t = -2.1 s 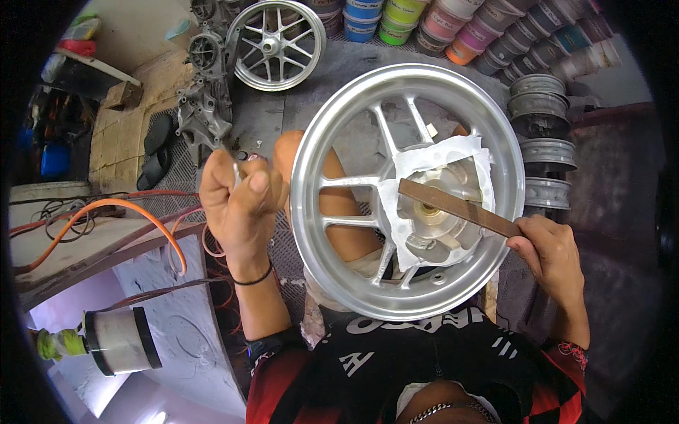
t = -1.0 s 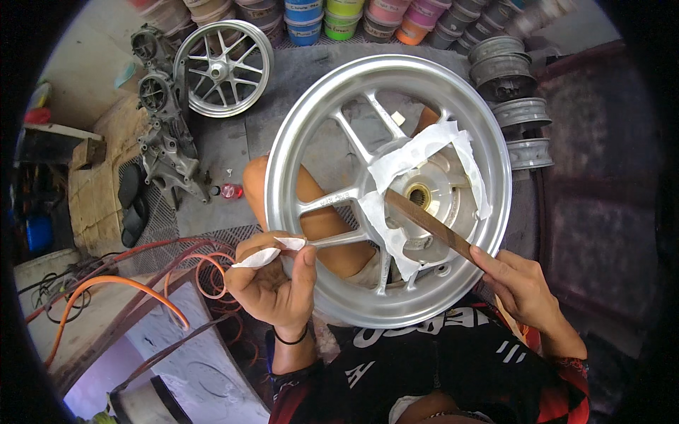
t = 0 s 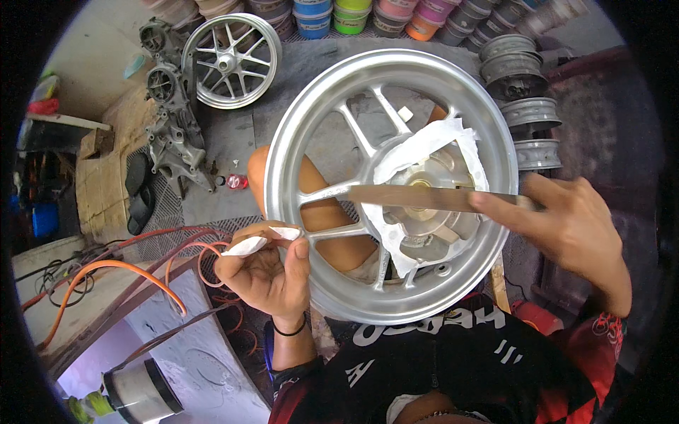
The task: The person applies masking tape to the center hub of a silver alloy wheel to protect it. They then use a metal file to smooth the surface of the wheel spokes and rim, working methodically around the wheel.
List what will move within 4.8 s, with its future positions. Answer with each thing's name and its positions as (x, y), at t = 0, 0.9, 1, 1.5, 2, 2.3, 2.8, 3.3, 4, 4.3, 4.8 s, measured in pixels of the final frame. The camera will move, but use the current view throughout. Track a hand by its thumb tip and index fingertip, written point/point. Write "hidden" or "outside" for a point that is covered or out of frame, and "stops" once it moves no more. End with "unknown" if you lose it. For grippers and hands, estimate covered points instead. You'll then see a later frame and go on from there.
flat metal file: (451, 199) (459, 234) (467, 221) (475, 196) (470, 196) (463, 221) (455, 230) (471, 204) (451, 220) (467, 204) (459, 204)
scrap of white masking tape: (256, 242) (332, 122) (335, 119) (326, 125) (268, 201) (235, 251) (225, 271) (232, 295) (242, 303) (246, 306) (252, 310)
left hand: (298, 243)/(246, 241) (352, 189)/(334, 132) (357, 191)/(337, 131) (347, 191)/(323, 135) (243, 210)/(258, 218) (260, 257)/(238, 262) (239, 270)/(230, 268) (211, 285)/(228, 299) (216, 290)/(226, 309) (219, 300)/(230, 312) (225, 300)/(238, 298)
right hand: (522, 228)/(476, 204) (517, 233)/(468, 228) (533, 224)/(489, 214) (538, 217)/(517, 181) (523, 202)/(485, 172) (504, 218)/(465, 191) (495, 222)/(465, 197) (506, 212)/(491, 180) (487, 200)/(471, 186) (495, 178)/(481, 162) (485, 172)/(468, 161)

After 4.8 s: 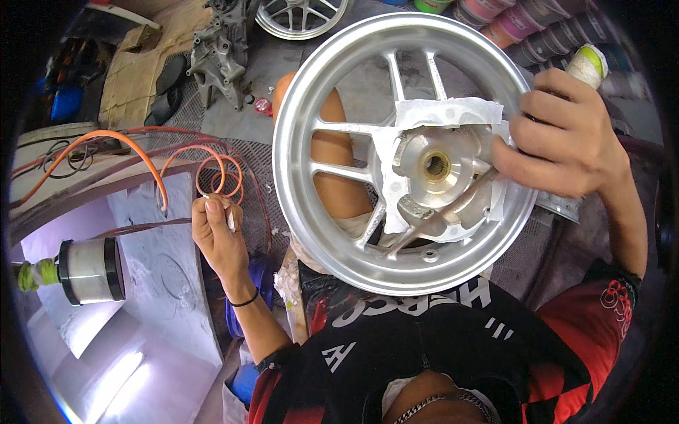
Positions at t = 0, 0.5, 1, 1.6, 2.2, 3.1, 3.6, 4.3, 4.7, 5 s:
flat metal file: (477, 185) (472, 187) (462, 208) (474, 201) (468, 190) (488, 147) (480, 203) (503, 205) (515, 109) (573, 64)
scrap of white masking tape: (231, 220) (227, 202) (224, 178) (242, 178) hidden hidden (376, 154) (343, 264) (251, 272) (272, 233)
left hand: (209, 200)/(223, 204) (218, 201)/(217, 193) (202, 188)/(220, 177) (245, 184)/(239, 184) (208, 171)/(218, 178) (387, 127)/(377, 114) (374, 135)/(362, 128) (328, 260)/(321, 250) (207, 243)/(226, 244) (224, 206)/(235, 214)
right hand: (514, 168)/(502, 145) (502, 189)/(495, 150) (488, 223)/(485, 177) (506, 210)/(506, 156) (516, 207)/(515, 146) (515, 196)/(515, 135) (521, 217)/(520, 157) (545, 219)/(550, 156) (577, 147)/(580, 127) (582, 79)/(561, 87)

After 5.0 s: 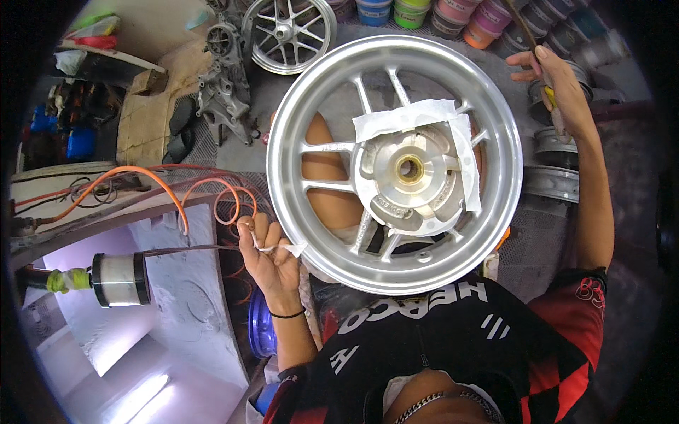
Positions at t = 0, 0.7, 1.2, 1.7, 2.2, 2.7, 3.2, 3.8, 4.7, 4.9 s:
flat metal file: (529, 40) (527, 78) (523, 106) (528, 184) (513, 187) (516, 191) (486, 205) (495, 209) (503, 193) (512, 192)
scrap of white masking tape: (278, 247) (267, 212) (255, 118) (247, 133) (240, 145) (219, 152) (224, 149) (233, 146) (228, 153) (241, 160)
left hand: (236, 226)/(246, 232) (249, 212)/(282, 192) (244, 100)/(263, 112) (238, 114)/(256, 115) (233, 137)/(248, 133) (222, 150)/(235, 152) (206, 151)/(220, 138) (221, 154)/(224, 139) (218, 163)/(215, 152) (242, 163)/(238, 152)
right hand: (540, 51)/(526, 68) (508, 71)/(506, 90) (541, 149)/(530, 166) (551, 209)/(566, 190) (534, 209)/(548, 189) (534, 222)/(549, 203) (514, 237)/(528, 219) (523, 242)/(536, 222) (533, 219)/(547, 199) (535, 219)/(550, 199)

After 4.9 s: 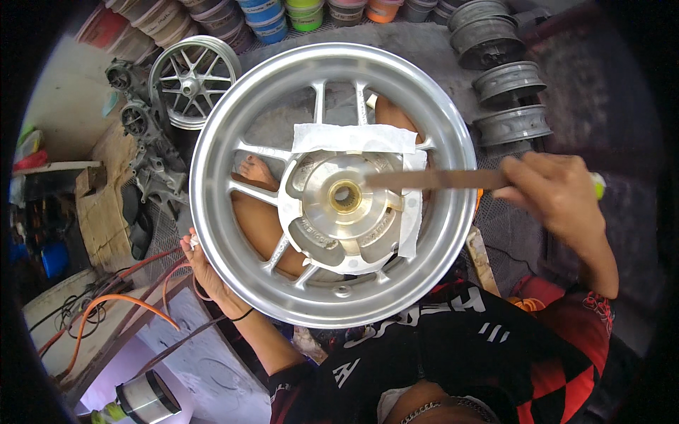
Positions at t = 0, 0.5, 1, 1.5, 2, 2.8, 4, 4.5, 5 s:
flat metal file: (467, 179) (489, 215) (470, 208) (457, 237) (489, 218) (465, 239) (510, 132) (504, 126) (493, 126)
scrap of white masking tape: (194, 242) (196, 250) (179, 261) (166, 294) (173, 294) (164, 308) hidden hidden hidden
left hand: (197, 244)/(189, 235) (198, 245)/(195, 237) (179, 262)/(175, 253) (165, 296)/(175, 289) (153, 290)/(171, 288) (171, 305)/(163, 303) (381, 196)/(342, 149) (368, 189)/(339, 138) (380, 187)/(356, 128)
right hand: (501, 197)/(512, 170) (524, 216)/(530, 187) (507, 217)/(512, 189) (497, 245)/(505, 218) (516, 238)/(523, 208) (506, 250)/(509, 219) (550, 167)/(536, 159) (543, 162)/(532, 152) (531, 156)/(525, 147)

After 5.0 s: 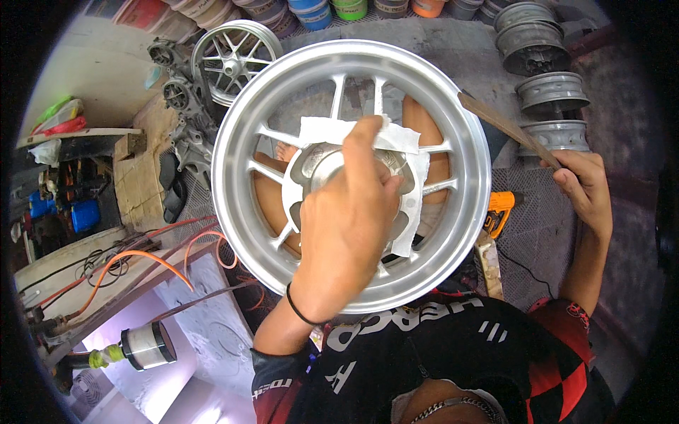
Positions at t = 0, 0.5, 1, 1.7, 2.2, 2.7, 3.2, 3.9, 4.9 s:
flat metal file: (518, 134) (506, 66) (483, 45) (436, 202) (380, 177) (367, 181) (361, 202) (346, 201) (343, 213)
scrap of white masking tape: hidden (143, 231) (184, 190) (178, 163) (204, 156) (217, 160) (214, 170) hidden hidden
left hand: (386, 183)/(362, 124) (198, 255)/(142, 241) (178, 235)/(176, 193) (183, 145)/(184, 157) (213, 147)/(221, 141) (238, 153)/(225, 149) (236, 160)/(217, 157) (246, 159)/(244, 149) (241, 149)/(237, 137)
right hand: (553, 172)/(550, 161) (533, 105)/(522, 120) (513, 87)/(510, 113) (483, 237)/(470, 199) (457, 214)/(403, 181) (445, 211)/(388, 179) (437, 217)/(359, 193) (408, 215)/(339, 202) (397, 226)/(333, 216)

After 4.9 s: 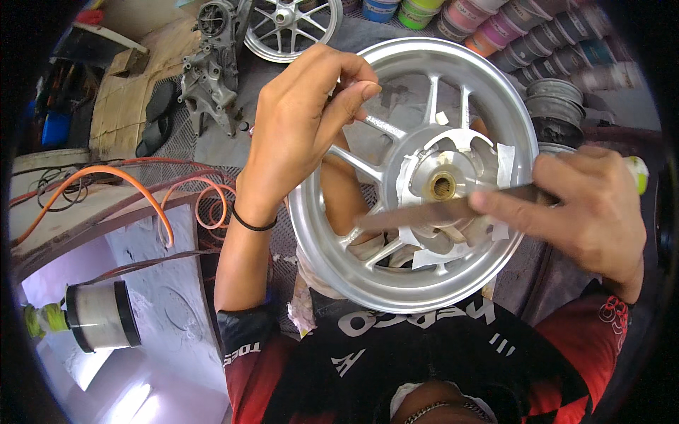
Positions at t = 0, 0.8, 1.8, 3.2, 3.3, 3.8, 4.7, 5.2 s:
flat metal file: (480, 205) (482, 231) (484, 226) (497, 198) (495, 178) (500, 164) (495, 226) (499, 225)
scrap of white masking tape: hidden (381, 86) (335, 82) (337, 90) (332, 96) (340, 79) hidden hidden
left hand: (365, 89)/(367, 74) (367, 86)/(371, 76) (370, 85)/(362, 74) (366, 93)/(373, 81) (362, 96)/(370, 86) (366, 78)/(366, 78) (373, 100)/(393, 90) (396, 155)/(391, 147)
right hand: (522, 230)/(480, 204) (513, 240)/(470, 227) (518, 220)/(481, 222) (552, 207)/(544, 171) (562, 196)/(557, 164) (542, 187)/(537, 139) (525, 241)/(510, 190) (531, 240)/(522, 192)

